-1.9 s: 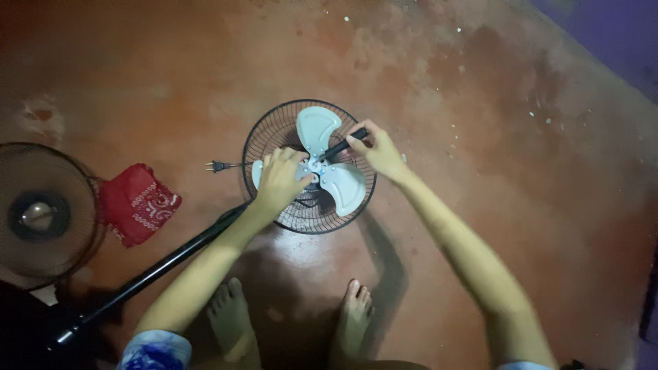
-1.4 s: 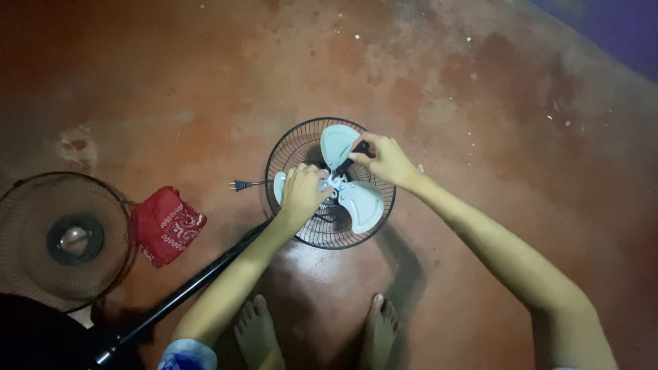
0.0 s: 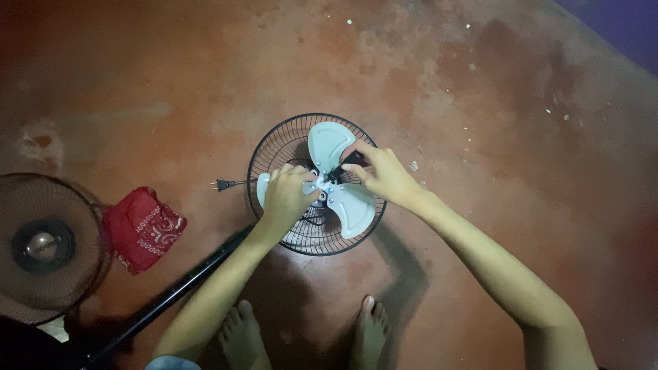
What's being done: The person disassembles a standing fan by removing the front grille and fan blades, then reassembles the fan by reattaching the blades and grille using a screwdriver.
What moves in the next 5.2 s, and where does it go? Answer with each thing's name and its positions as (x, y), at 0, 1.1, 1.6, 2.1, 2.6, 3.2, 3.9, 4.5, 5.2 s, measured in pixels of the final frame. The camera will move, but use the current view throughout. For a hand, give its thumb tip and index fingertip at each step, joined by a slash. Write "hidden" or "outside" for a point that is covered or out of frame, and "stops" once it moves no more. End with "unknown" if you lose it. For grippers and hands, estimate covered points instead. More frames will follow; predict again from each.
black standing fan: (300, 213) (313, 217) stops
black-handled screwdriver: (345, 164) (356, 173) (353, 153) (357, 157) (370, 162) (359, 163) (352, 164) (340, 169) (342, 166)
left hand: (319, 192)/(316, 179) (322, 194)/(317, 180) (323, 195)/(315, 178) (298, 206)/(296, 174) (325, 219)/(301, 179) (313, 206)/(299, 181) (317, 208)/(299, 180) stops
right hand: (344, 167)/(345, 155) (353, 168)/(344, 158) (353, 150)/(352, 139) (365, 153)/(360, 148) (378, 161)/(376, 155) (367, 158)/(364, 151) (358, 161)/(356, 153) (352, 172)/(339, 161) (353, 165)/(344, 157)

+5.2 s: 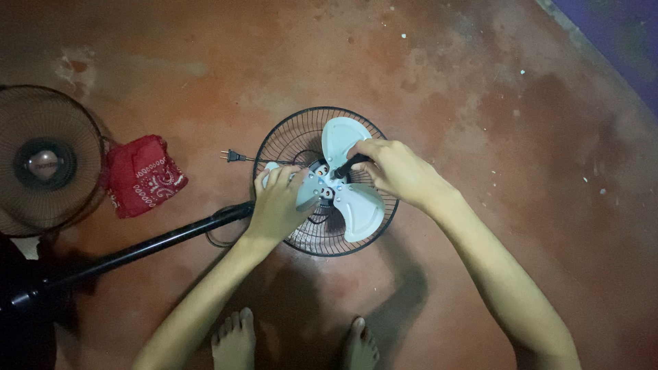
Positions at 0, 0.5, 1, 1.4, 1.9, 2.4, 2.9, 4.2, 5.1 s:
black standing fan: (307, 206) (307, 206) (307, 206) (307, 206) (290, 206) (290, 202) (293, 207) (311, 220) (307, 211)
pale blue fan blades: (330, 179) (330, 180) (336, 180) (335, 185) (334, 204) stops
black-handled screwdriver: (351, 163) (354, 163) (366, 155) (374, 163) (363, 230) (323, 269) (331, 271) (331, 271) (325, 260)
left hand: (317, 204)/(306, 171) (317, 204)/(308, 171) (315, 207)/(309, 169) (279, 207)/(267, 163) (218, 203)/(217, 198) (264, 215)/(251, 191) (259, 214)/(252, 197) (285, 244)/(278, 221) (275, 243)/(270, 219)
right hand: (362, 168)/(355, 157) (353, 169)/(357, 155) (372, 155)/(371, 146) (396, 162)/(392, 167) (382, 229)/(369, 226) (331, 272)/(332, 265) (358, 253)/(388, 232) (380, 213)/(397, 187) (330, 267)/(340, 243)

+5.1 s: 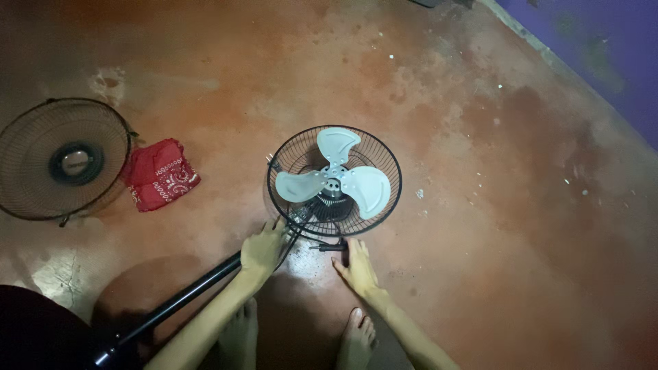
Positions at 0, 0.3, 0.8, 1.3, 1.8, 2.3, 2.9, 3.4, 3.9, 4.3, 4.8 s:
black standing fan: (314, 208) (314, 211) (317, 217) (316, 216) (316, 220) stops
pale blue fan blades: (335, 173) (335, 173) (335, 173) (335, 173) (335, 173) (352, 187) (347, 189) (351, 188) (349, 185) (355, 183) (360, 187)
black-handled screwdriver: (331, 247) (335, 261) (344, 280) (352, 258) (366, 247) stops
left hand: (285, 238)/(280, 217) (287, 239)/(281, 218) (287, 237)/(281, 223) (290, 235)/(279, 227) (289, 237)/(278, 221) (291, 243)/(279, 217) (331, 238)/(302, 196) (325, 224)/(315, 192) (334, 235)/(319, 196) (330, 235)/(318, 196) (323, 218)/(310, 179)
right hand: (336, 261)/(345, 238) (341, 266)/(348, 249) (355, 280)/(356, 287) (354, 264)/(358, 258) (404, 242)/(411, 233) (349, 217)/(365, 186) (353, 218)/(356, 191) (371, 190)/(368, 170) (365, 215)/(373, 179) (365, 227)/(372, 180) (372, 203)/(383, 166)

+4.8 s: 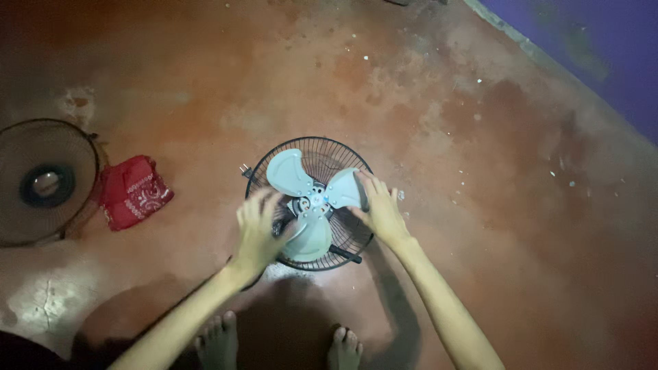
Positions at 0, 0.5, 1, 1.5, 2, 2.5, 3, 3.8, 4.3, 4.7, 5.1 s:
left hand: (296, 229)/(280, 190) (299, 228)/(298, 190) (300, 219)/(301, 194) (305, 226)/(306, 210) (306, 231)/(306, 213) (288, 198)/(284, 194) (308, 231)/(309, 201) (310, 224)/(306, 204) (320, 205)/(314, 197) (319, 206)/(309, 200) (319, 209)/(308, 200)
right hand: (350, 211)/(358, 173) (330, 233)/(332, 203) (335, 205)/(331, 196) (324, 213)/(322, 205) (323, 212)/(322, 206) (321, 210)/(324, 204) (339, 210)/(341, 204) (341, 208)/(345, 204) (331, 204)/(330, 208) (325, 205)/(334, 212) (327, 207)/(334, 212)

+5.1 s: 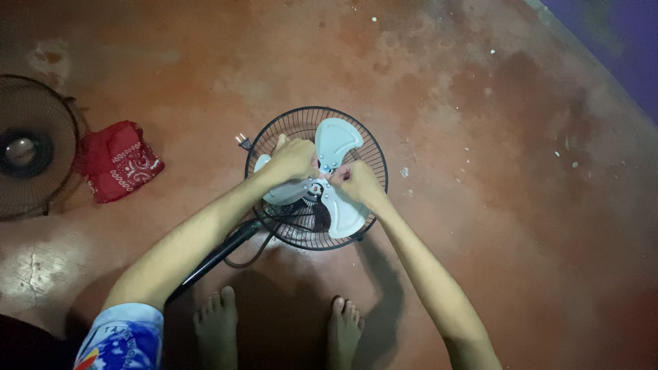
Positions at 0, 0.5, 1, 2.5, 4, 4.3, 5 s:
black standing fan: (296, 209) (296, 209) (296, 209) (296, 209) (297, 182) (298, 181) (304, 192)
black-handled screwdriver: (356, 236) (356, 236) (353, 238) (358, 225) (397, 222) (394, 218) (379, 216)
left hand: (322, 181)/(311, 172) (317, 177)/(312, 160) (262, 217)/(249, 196) (244, 194)/(241, 183) (283, 213)/(277, 202) (283, 212)/(278, 201) (278, 228)/(272, 214)
right hand: (331, 179)/(338, 185) (358, 170)/(359, 167) (349, 240)/(353, 222) (370, 215)/(370, 201) (402, 214)/(409, 200) (397, 211)/(403, 201) (377, 218)/(375, 208)

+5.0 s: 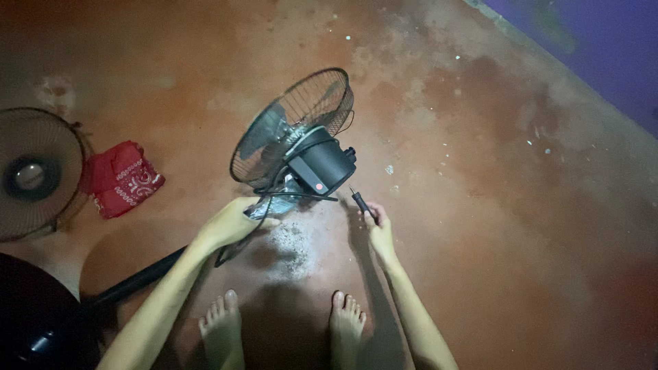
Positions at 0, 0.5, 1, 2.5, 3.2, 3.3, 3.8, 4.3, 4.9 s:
black standing fan: (293, 180) (282, 171) (273, 187) (293, 169) (299, 232) (299, 232) (281, 229) (285, 235) (293, 232)
black-handled screwdriver: (363, 205) (384, 186) (443, 228) (499, 271) (515, 293) (504, 295) (457, 309) (451, 317) (440, 316)
left hand: (275, 223)/(269, 213) (255, 235)/(260, 216) (271, 251)/(282, 203) (331, 213)/(323, 205) (204, 293)/(205, 262) (177, 330)/(162, 286) unknown
right hand: (366, 214)/(363, 205) (391, 206)/(387, 188) (443, 268)/(446, 228) (492, 287)/(511, 253) (517, 312)/(545, 268) (509, 318)/(530, 269) (461, 323)/(484, 281) (451, 328)/(484, 298) (444, 331)/(470, 296)

